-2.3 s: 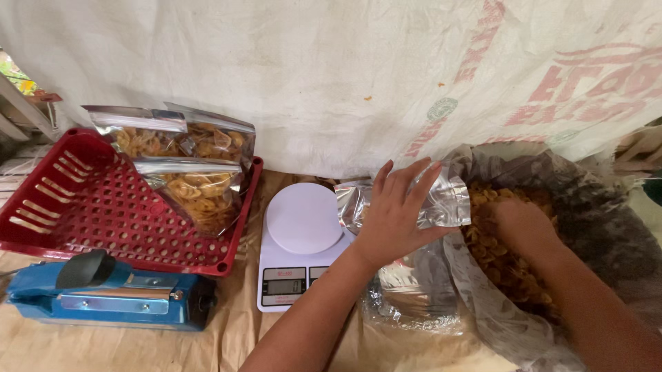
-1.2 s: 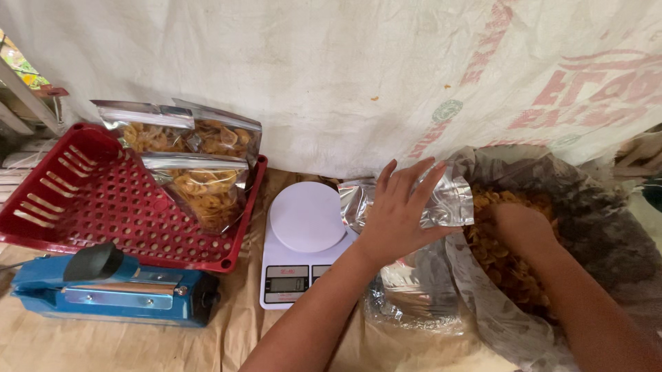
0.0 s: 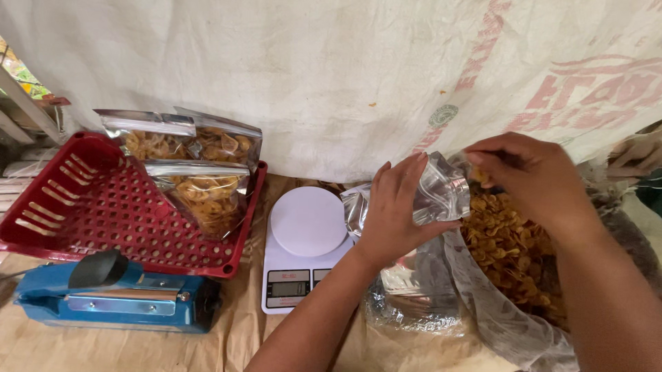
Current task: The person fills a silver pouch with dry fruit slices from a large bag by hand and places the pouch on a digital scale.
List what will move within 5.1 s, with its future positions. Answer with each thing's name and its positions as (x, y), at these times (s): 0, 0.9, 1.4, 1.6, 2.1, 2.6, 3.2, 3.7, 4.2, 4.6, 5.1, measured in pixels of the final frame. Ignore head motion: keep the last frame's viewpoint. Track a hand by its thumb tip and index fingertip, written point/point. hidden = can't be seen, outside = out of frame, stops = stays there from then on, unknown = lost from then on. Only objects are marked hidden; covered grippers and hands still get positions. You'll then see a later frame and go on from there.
silver foil pouch: (408, 200) (409, 207) (408, 210) (407, 209) (406, 208) (407, 207) (409, 209) stops
left hand: (456, 228)/(423, 156) (457, 234)/(448, 175) (456, 230)/(429, 168) (457, 230)/(429, 169) (457, 229)/(431, 170) (457, 227)/(430, 169) (459, 234)/(441, 175) (460, 236)/(441, 176) stops
right hand: (475, 159)/(469, 151) (483, 213)/(489, 209) (498, 189)/(500, 181) (478, 237)/(467, 224) (501, 217)/(494, 210) (482, 237)/(474, 225) (488, 219)/(486, 211) (506, 200)/(500, 191) (497, 239)/(496, 233) (527, 243)/(522, 236) (482, 206)/(476, 195)

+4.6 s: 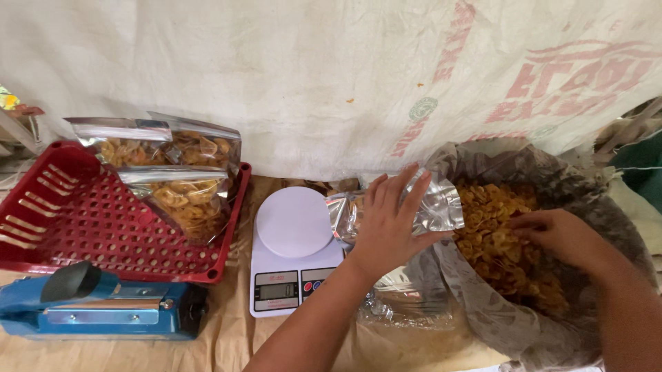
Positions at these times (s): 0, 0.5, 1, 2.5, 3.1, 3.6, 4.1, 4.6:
left hand: (449, 235)/(425, 172) (449, 236)/(427, 174) (445, 233)/(422, 174) (447, 242)/(434, 179) (450, 241)/(434, 181) (449, 240)/(429, 179) (446, 239)/(431, 179) (448, 244)/(439, 183)
right hand: (516, 233)/(511, 226) (467, 200)/(461, 189) (498, 249)/(492, 232) (534, 277)/(548, 275) (484, 214)/(487, 210) (480, 265)/(462, 246) (506, 248)/(494, 230) (490, 212)/(485, 202)

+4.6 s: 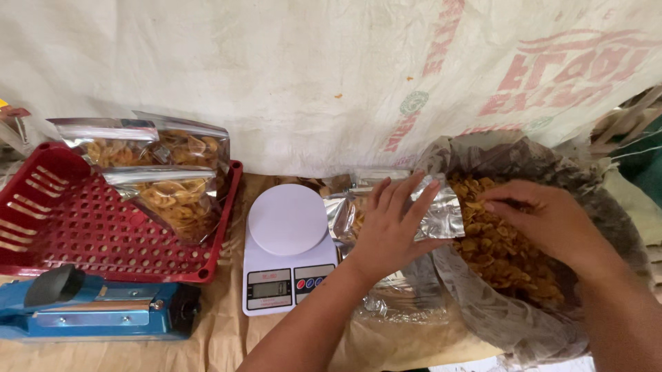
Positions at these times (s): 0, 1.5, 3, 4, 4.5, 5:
right hand: (488, 210)/(483, 200) (505, 229)/(501, 227) (493, 224)/(496, 213) (481, 200)/(477, 183) (512, 245)/(503, 227) (485, 263)/(475, 247)

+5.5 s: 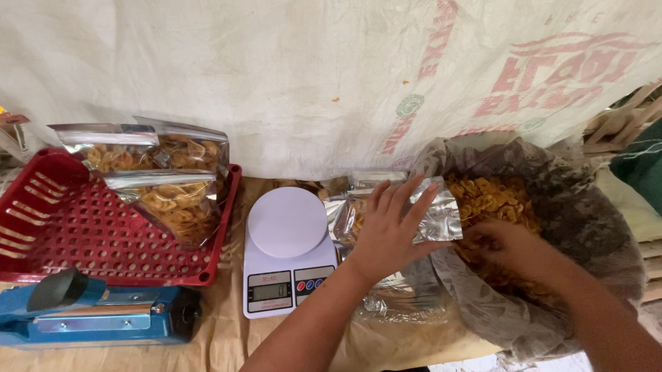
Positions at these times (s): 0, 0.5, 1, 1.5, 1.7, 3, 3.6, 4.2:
left hand: (446, 246)/(434, 184) (444, 244)/(433, 183) (444, 243)/(431, 182) (443, 242)/(429, 182) (435, 230)/(413, 172) (434, 230)/(413, 174) (431, 226)/(412, 173) (436, 231)/(416, 176)
right hand: (478, 251)/(466, 235) (504, 231)/(495, 219) (465, 237)/(466, 227) (461, 200)/(455, 189) (478, 227)/(476, 217) (502, 283)/(480, 261) (531, 213)/(527, 194) (516, 210)/(510, 199)

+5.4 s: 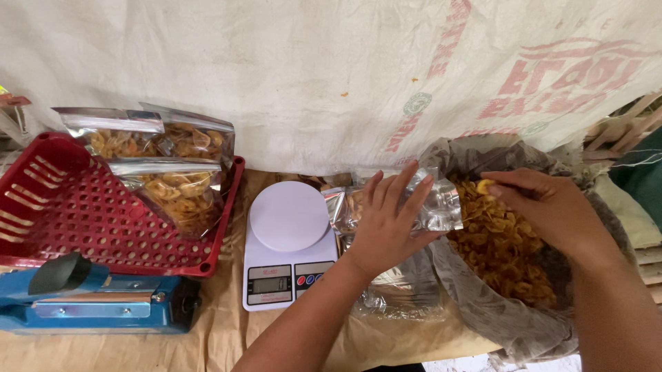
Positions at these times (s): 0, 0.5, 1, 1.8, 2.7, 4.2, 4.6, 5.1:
dried fruit slice: (485, 187) (452, 194) (495, 189) (504, 197) hidden hidden hidden hidden
dried fruit slice: hidden hidden hidden hidden hidden (503, 202) (498, 197) (432, 202)
right hand: (494, 194)/(489, 179) (465, 200)/(451, 181) (511, 188)/(496, 177) (514, 191)/(501, 187) (497, 223)/(498, 214) (514, 201)/(516, 194) (504, 201)/(497, 183) (460, 205)/(447, 179)

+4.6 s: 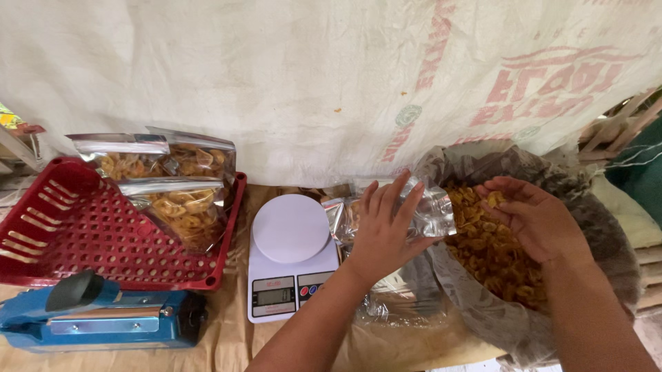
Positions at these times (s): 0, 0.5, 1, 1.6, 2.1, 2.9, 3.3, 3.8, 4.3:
dried fruit slice: (494, 199) (427, 207) hidden hidden hidden hidden hidden hidden hidden
right hand: (500, 204)/(492, 186) (454, 209)/(440, 184) (483, 241)/(484, 231) (463, 207)/(457, 192) (478, 238)/(478, 225) (474, 235)/(471, 223) (485, 200)/(483, 196) (471, 212)/(470, 201) (477, 223)/(473, 213)

